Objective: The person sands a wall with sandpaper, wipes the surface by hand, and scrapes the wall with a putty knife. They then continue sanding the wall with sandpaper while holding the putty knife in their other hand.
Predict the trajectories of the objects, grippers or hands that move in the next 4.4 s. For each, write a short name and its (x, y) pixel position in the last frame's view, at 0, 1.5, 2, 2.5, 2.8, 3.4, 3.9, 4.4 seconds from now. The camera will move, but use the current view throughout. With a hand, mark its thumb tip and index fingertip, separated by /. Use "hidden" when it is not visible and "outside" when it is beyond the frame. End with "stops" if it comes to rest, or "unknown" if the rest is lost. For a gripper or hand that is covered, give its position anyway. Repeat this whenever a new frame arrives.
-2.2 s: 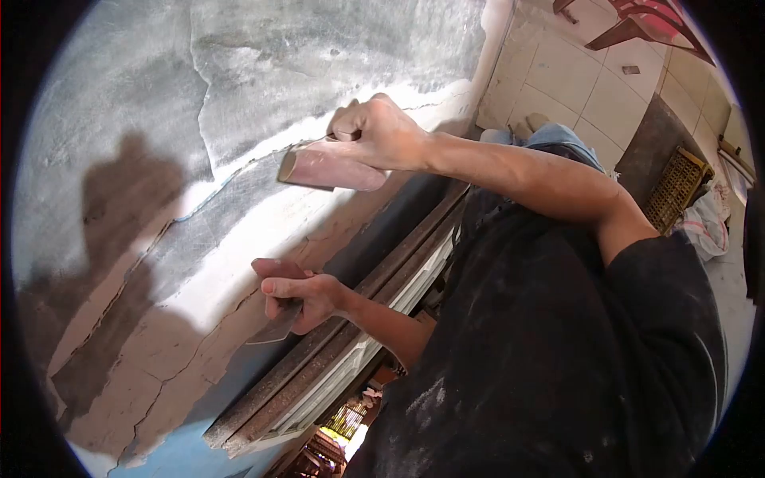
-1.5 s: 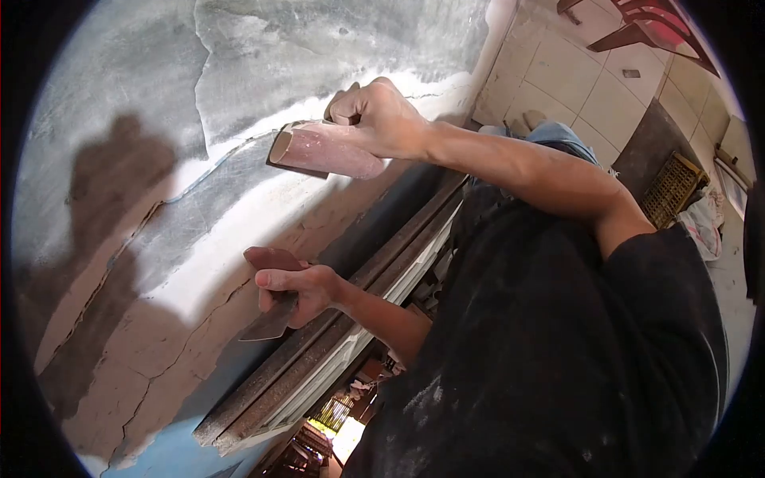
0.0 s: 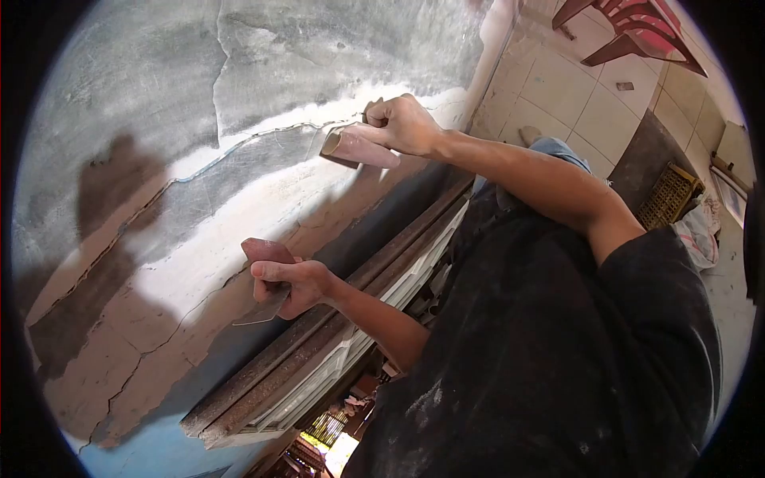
folded sandpaper sheet: (356, 148) (326, 155) (362, 146) (331, 153) (341, 159) (353, 160) (388, 159) (383, 203)
putty knife with red sandpaper piece: (270, 284) (273, 283) (273, 285) (273, 283) (274, 279) (274, 282) (279, 274) (367, 241)
left hand: (251, 268)/(272, 268) (254, 264)/(272, 265) (255, 263)/(271, 265) (257, 263)/(276, 262) (259, 259)/(273, 266) (258, 266)/(271, 267) (273, 252)/(295, 254) (377, 218)/(380, 208)
right hand: (349, 134)/(383, 133) (333, 135)/(368, 137) (348, 133)/(381, 132) (335, 135)/(361, 131) (338, 142)/(360, 137) (342, 142)/(368, 139) (394, 146)/(412, 141) (419, 178)/(396, 172)

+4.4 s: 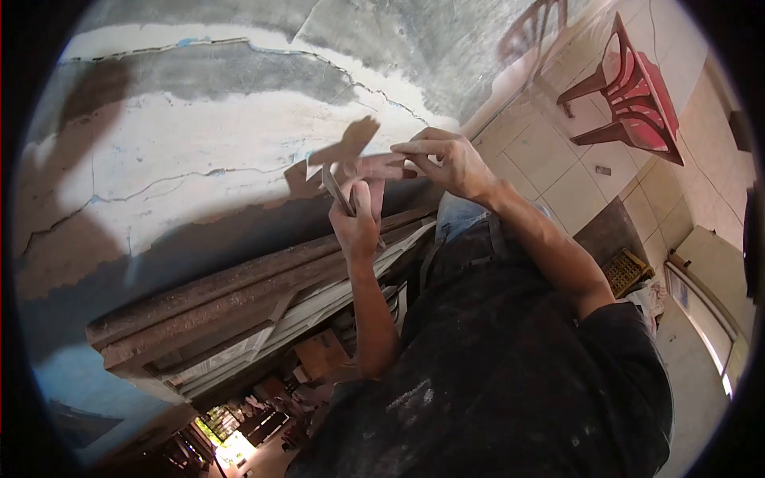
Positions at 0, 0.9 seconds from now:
folded sandpaper sheet: (377, 168) (445, 149)
putty knife with red sandpaper piece: (347, 201) (433, 192)
left hand: (365, 181)/(368, 177) (439, 198)/(431, 176)
right hand: (416, 158)/(399, 146) (458, 143)/(446, 149)

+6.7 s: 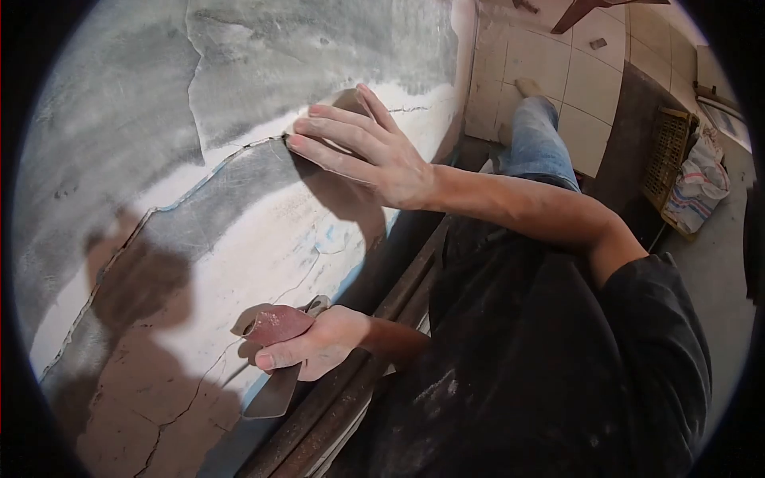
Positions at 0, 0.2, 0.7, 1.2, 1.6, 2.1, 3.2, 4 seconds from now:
folded sandpaper sheet: (329, 141) (356, 138) (347, 140) (359, 142) (369, 145) (364, 147) (358, 136) (369, 133)
right hand: (344, 165)/(301, 147) (357, 166)/(319, 150) (359, 172)/(318, 155) (364, 175)/(327, 155) (361, 191)/(336, 163) (358, 185)/(331, 160) (368, 178)/(338, 155) (370, 178)/(338, 158)

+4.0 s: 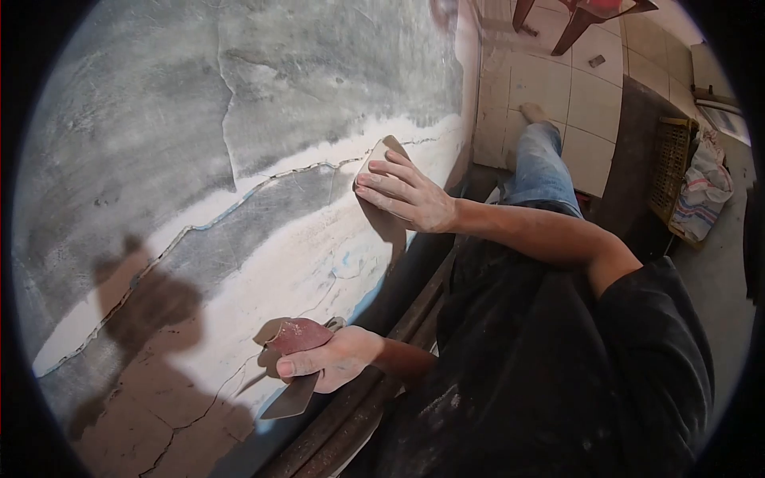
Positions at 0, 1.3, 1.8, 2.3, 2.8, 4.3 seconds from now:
folded sandpaper sheet: (381, 166) (388, 160) (379, 162) (381, 160) (379, 158) (357, 170)
putty knife with red sandpaper piece: (300, 357) (299, 359) (299, 358) (298, 358) (299, 357) (310, 374)
right hand: (383, 208)/(354, 189) (392, 200)/(363, 178) (383, 202)/(357, 177) (379, 201)/(356, 181) (377, 203)/(351, 178) (375, 211)/(336, 203)

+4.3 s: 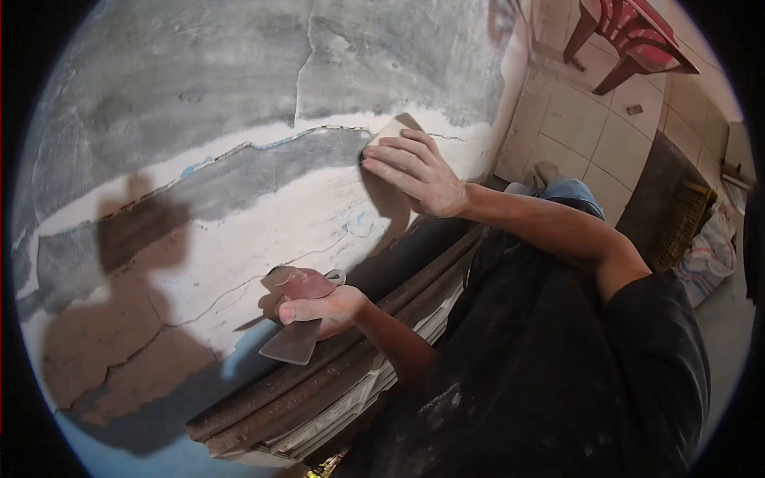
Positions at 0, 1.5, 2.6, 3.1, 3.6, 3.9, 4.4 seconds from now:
folded sandpaper sheet: (392, 142) (329, 164) (308, 156) (352, 158) (347, 152) (373, 148) (333, 162)
putty knife with red sandpaper piece: (305, 307) (291, 325) stops
left hand: (276, 312)/(292, 286) (269, 325)/(274, 304) (267, 327)/(264, 317) stops
right hand: (398, 182)/(368, 164) (332, 209)/(295, 195) (327, 208)/(290, 197) (356, 205)/(324, 191) (353, 198)/(320, 186) (369, 198)/(342, 179) (347, 234)/(308, 196)

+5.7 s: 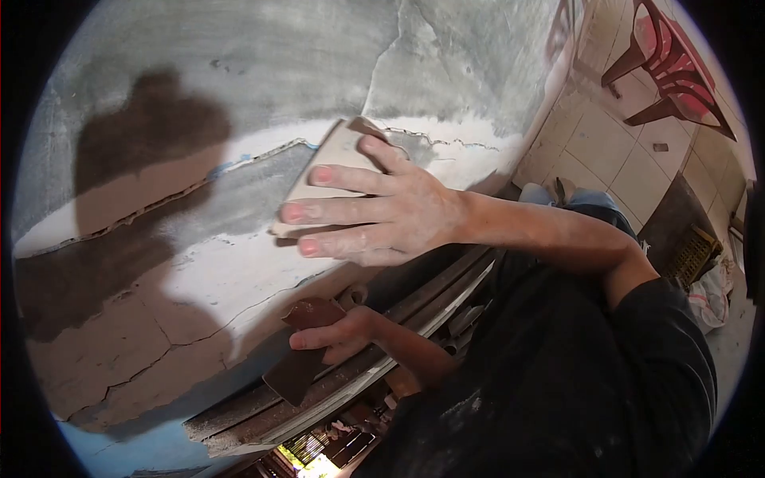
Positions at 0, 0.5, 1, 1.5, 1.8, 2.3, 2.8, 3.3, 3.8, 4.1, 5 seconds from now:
folded sandpaper sheet: (335, 179) (386, 172) (401, 173) (314, 192) (372, 189) (339, 168) (398, 162) (439, 152) (449, 132) (463, 153) (446, 174)
putty knife with red sandpaper piece: (310, 344) (311, 341) (309, 342) (311, 342) (311, 341) (310, 340) (308, 338) (306, 332) (309, 331) (313, 331) (325, 332)
left hand: (288, 342)/(288, 319) (287, 343)/(287, 317) (288, 342)/(287, 313) (288, 342)/(285, 313) (288, 342)/(283, 314) (287, 337)/(280, 311) (286, 335)/(276, 312) (289, 328)/(283, 301) (292, 324)/(286, 304) (300, 328)/(289, 303) (303, 330)/(302, 305)
right hand: (353, 253)/(309, 246) (381, 234)/(344, 225) (390, 243)/(355, 221) (362, 286)/(308, 266) (388, 272)/(345, 253) (383, 271)/(332, 241) (408, 248)/(373, 211) (418, 213)/(411, 157) (408, 191)/(421, 129) (435, 191)/(432, 154) (441, 183)/(456, 158)

